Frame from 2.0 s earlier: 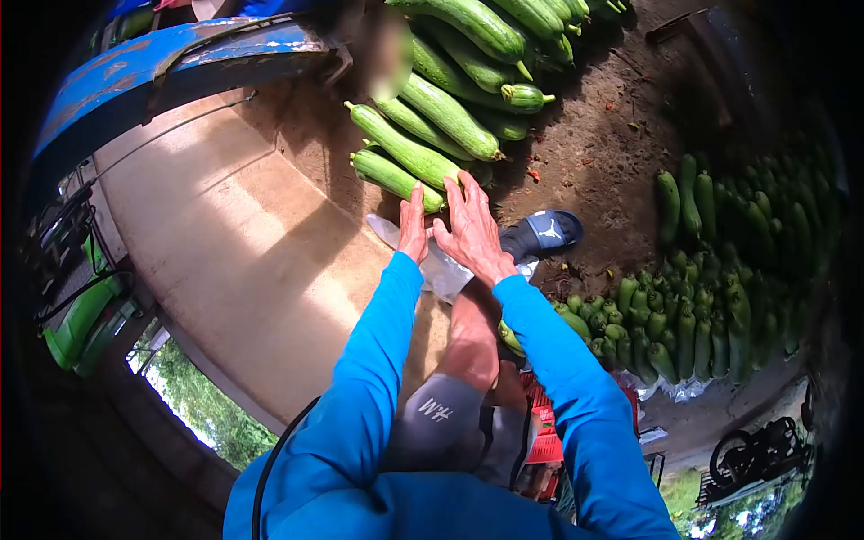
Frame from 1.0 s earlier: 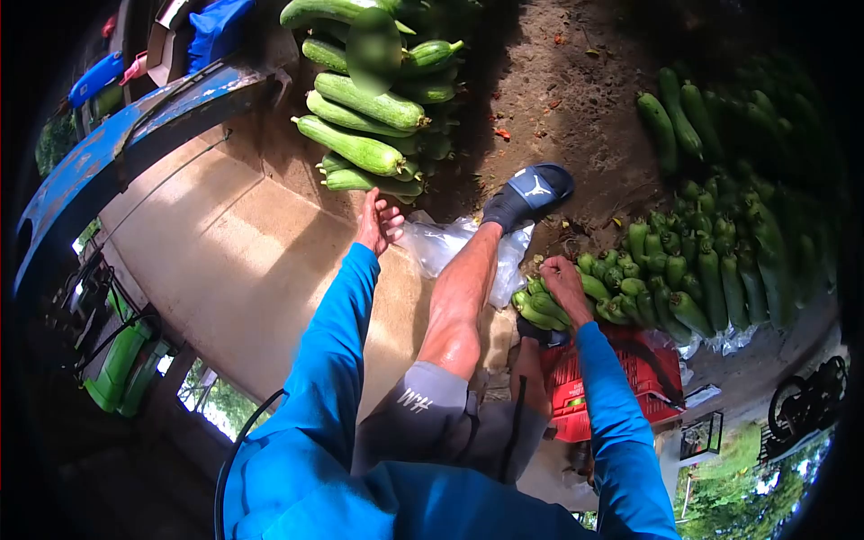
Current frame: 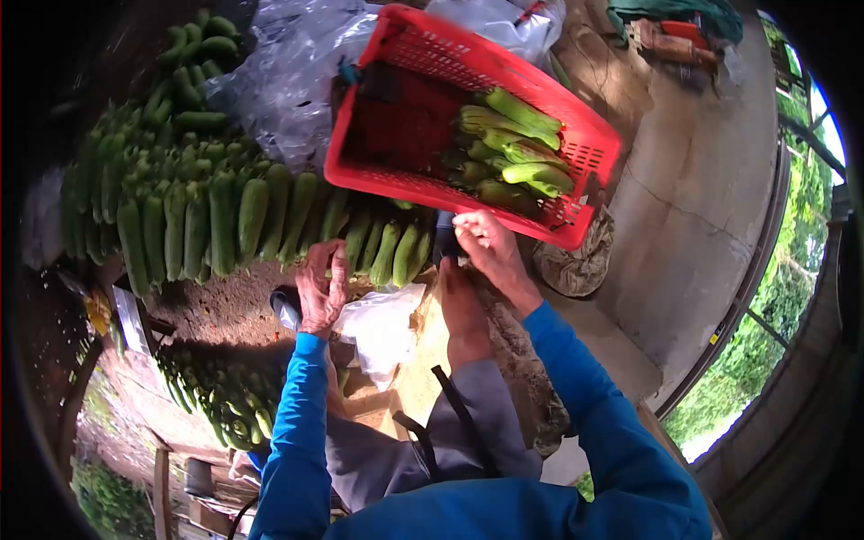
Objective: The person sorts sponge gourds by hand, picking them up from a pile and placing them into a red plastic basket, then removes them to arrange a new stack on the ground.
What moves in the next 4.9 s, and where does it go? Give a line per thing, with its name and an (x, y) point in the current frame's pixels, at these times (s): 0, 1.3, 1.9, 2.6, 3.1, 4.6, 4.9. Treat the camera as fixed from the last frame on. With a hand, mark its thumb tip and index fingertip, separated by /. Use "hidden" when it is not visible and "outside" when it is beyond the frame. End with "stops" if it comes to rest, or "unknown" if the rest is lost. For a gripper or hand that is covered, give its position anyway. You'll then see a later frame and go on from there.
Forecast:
light green sponge gourd: hidden (517, 167) (274, 287) (211, 225) stops
slightly curved green sponge gourd: hidden (540, 199) (295, 302) (241, 226) stops
short green sponge gourd: hidden hidden hidden hidden (527, 170) (569, 204) (569, 203)
straight green sponge gourd: hidden hidden hidden hidden (523, 141) (540, 152) (531, 147)
left hand: (343, 249)/(341, 243) (515, 209)/(490, 194) (277, 322)/(268, 321) (198, 268)/(184, 258) (255, 234)/(251, 226) (528, 162)/(501, 152) (525, 151)/(497, 146)
right hand: (459, 229)/(458, 221) (516, 220)/(510, 214) (281, 345)/(280, 334) (226, 260)/(250, 264) (363, 242)/(369, 236) (566, 197)/(553, 206) (575, 195)/(557, 198)

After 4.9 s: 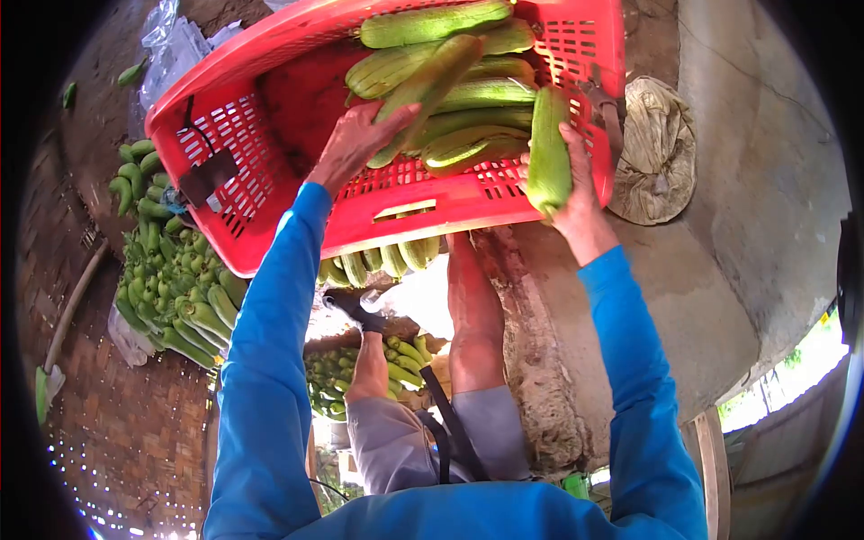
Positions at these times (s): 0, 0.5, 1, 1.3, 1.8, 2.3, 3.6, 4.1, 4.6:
short green sponge gourd: (548, 148) (495, 137) (501, 145) (517, 168) (361, 308) (272, 441) (409, 417) (436, 375) (439, 378)
straight green sponge gourd: (425, 92) (465, 104) (474, 110) (489, 123) (312, 307) (242, 444) (406, 401) (426, 368) (432, 373)
pale green sponge gourd: hidden hidden hidden hidden (271, 255) (217, 424) hidden hidden hidden
left hand: (418, 107)/(403, 104) (456, 106)/(454, 122) (462, 108)/(450, 136) (475, 129)/(459, 148) (295, 335)/(319, 314) (266, 475)/(263, 449) (419, 418)/(418, 401) (441, 367)/(443, 357) (431, 370)/(440, 359)
right hand: (561, 125)/(536, 136) (509, 112)/(495, 119) (519, 118)/(499, 117) (542, 144)/(511, 133) (400, 275)/(362, 256) (266, 408)/(265, 391) (400, 415)/(411, 400) (427, 380)/(430, 363) (349, 377)/(350, 369)

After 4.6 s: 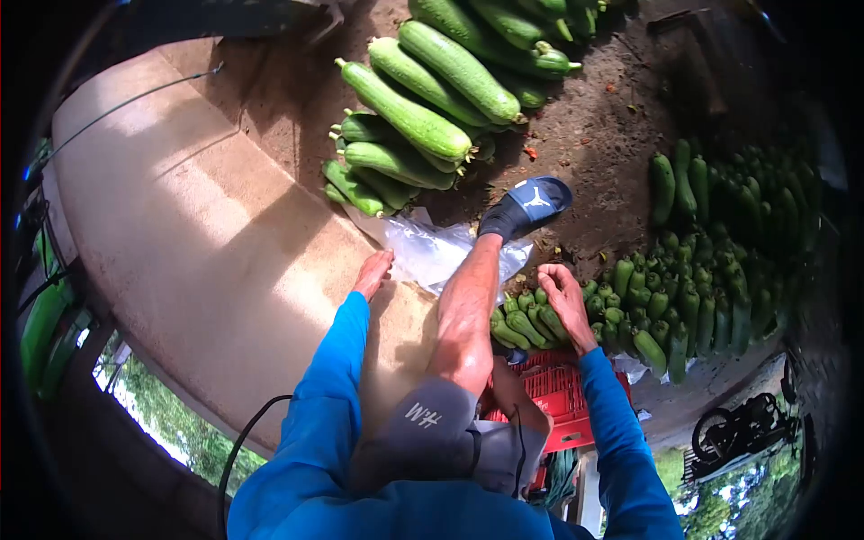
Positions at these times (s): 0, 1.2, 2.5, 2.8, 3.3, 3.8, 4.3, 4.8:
plump green sponge gourd: hidden (536, 440) (518, 435) (519, 423) (524, 431) (548, 478) (621, 473) (577, 298)
striped green sponge gourd: hidden (527, 407) (527, 407) (518, 403) (528, 414) (562, 444) (604, 402) (461, 232)
pale green sponge gourd: hidden hidden hidden hidden hidden (562, 461) (654, 430) (548, 166)
left hand: (390, 245)/(393, 256) (579, 451)/(579, 443) (532, 415)/(541, 408) (527, 408)/(537, 398) (530, 429)/(534, 412) (555, 473)/(566, 468) (615, 476)/(620, 443) (506, 309)/(504, 280)
right hand: (541, 273)/(540, 269) (538, 439)/(537, 434) (522, 437)/(521, 423) (521, 425)/(523, 411) (523, 432)/(528, 420) (547, 481)/(549, 469) (620, 474)/(602, 446) (546, 318)/(530, 281)

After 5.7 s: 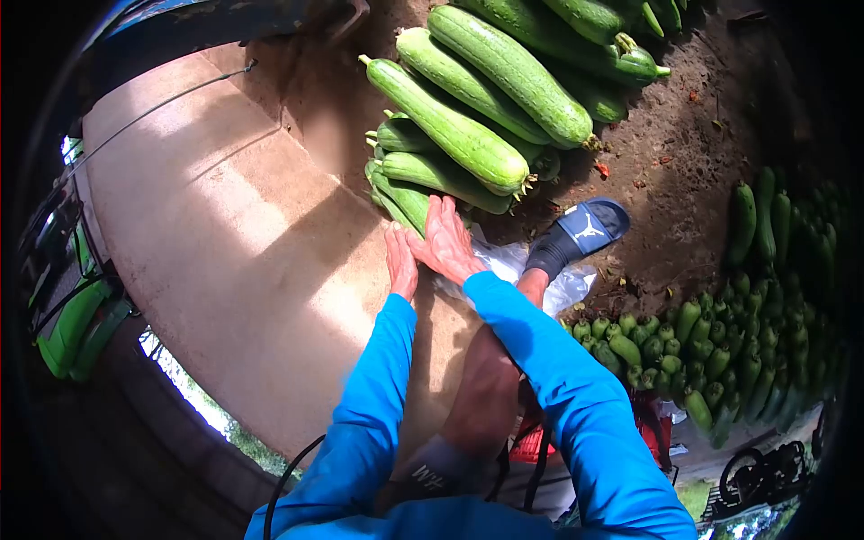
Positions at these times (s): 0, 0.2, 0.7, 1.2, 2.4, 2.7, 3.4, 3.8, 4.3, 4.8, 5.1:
large curved sponge gourd: (581, 432) (581, 432) (581, 432) (581, 432) (581, 432) (570, 431) (535, 469) (526, 471) (527, 479) (556, 534) outside
large thick sponge gourd: hidden hidden hidden hidden (553, 468) (553, 468) (560, 445) (561, 466) (581, 502) outside outside
left hand: (399, 223)/(400, 217) (408, 206)/(399, 211) (518, 266)/(500, 271) (671, 439)/(666, 417) (596, 437)/(600, 433) (582, 444)/(585, 439) (562, 439)/(575, 423) (570, 461)/(562, 451) (592, 502)/(579, 492) outside outside
right hand: (410, 229)/(437, 195) (445, 255)/(466, 224) (638, 367)/(634, 358) (598, 464)/(596, 449) (562, 459)/(565, 435) (578, 447)/(581, 426) (533, 476)/(541, 465) (522, 479)/(531, 469) (525, 491)/(529, 477) outside/(563, 533) outside

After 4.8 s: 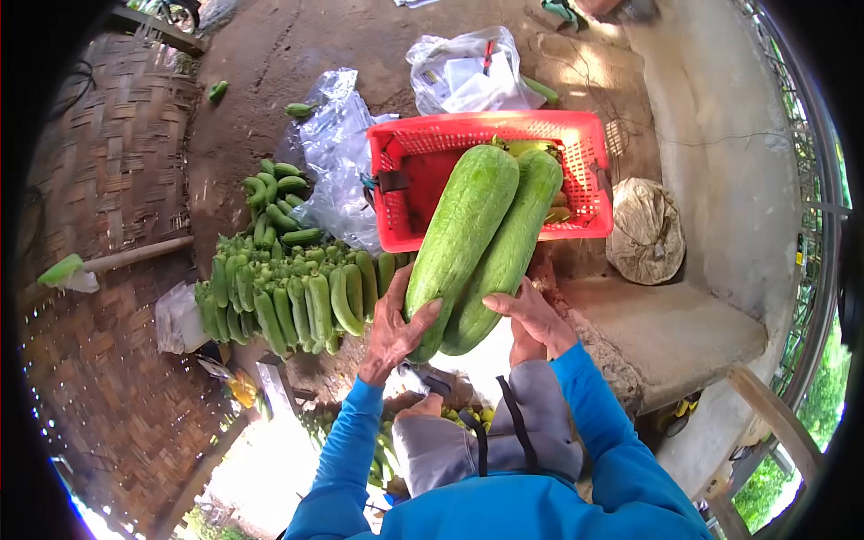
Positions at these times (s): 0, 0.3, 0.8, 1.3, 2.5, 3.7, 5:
large curved sponge gourd: (506, 250) (474, 269) (384, 362) (337, 432) (334, 454) hidden hidden
large thick sponge gourd: (460, 246) (420, 269) (368, 387) (352, 447) (358, 459) hidden hidden
tapered green sponge gourd: (536, 201) (536, 201) (536, 201) (536, 201) (536, 201) (536, 201) (515, 206)
left hand: (441, 301)/(423, 263) (405, 329)/(388, 294) (350, 436)/(358, 417) (341, 473)/(344, 464) (348, 455)/(351, 450) (403, 337)/(410, 330) (458, 218)/(450, 222)
right hand: (486, 298)/(482, 269) (449, 329)/(455, 296) (354, 423)/(363, 395) (330, 466)/(328, 450) (332, 462)/(313, 456) (460, 322)/(460, 313) (531, 207)/(543, 184)

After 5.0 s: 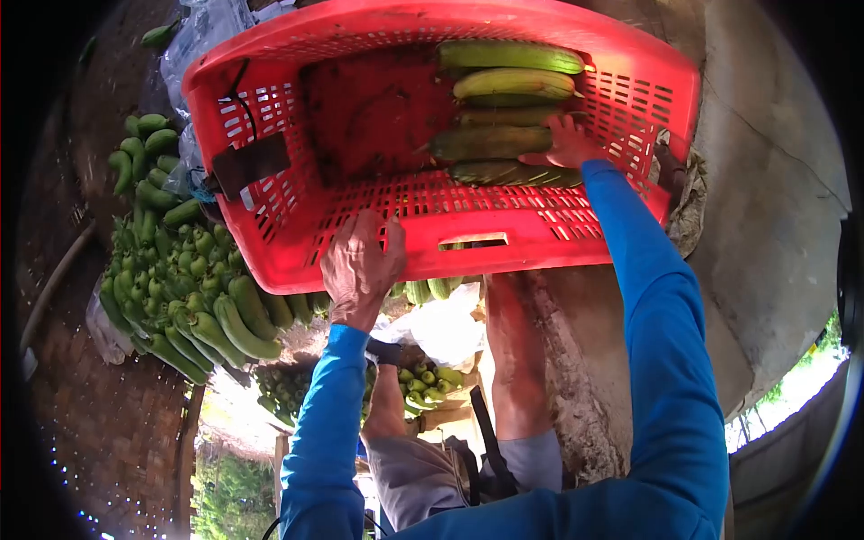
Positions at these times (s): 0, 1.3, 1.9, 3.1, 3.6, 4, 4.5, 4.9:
tapered green sponge gourd: (493, 142) (588, 338) outside hidden hidden hidden hidden hidden
left hand: (390, 219)/(376, 223) (403, 237)/(388, 233) outside (158, 506)/(152, 476) unknown
right hand: (524, 159)/(547, 118) (629, 218)/(551, 264) outside (619, 475)/(627, 464) (618, 465)/(627, 450) (627, 472)/(634, 456) (626, 472)/(629, 460) (630, 474)/(631, 472)

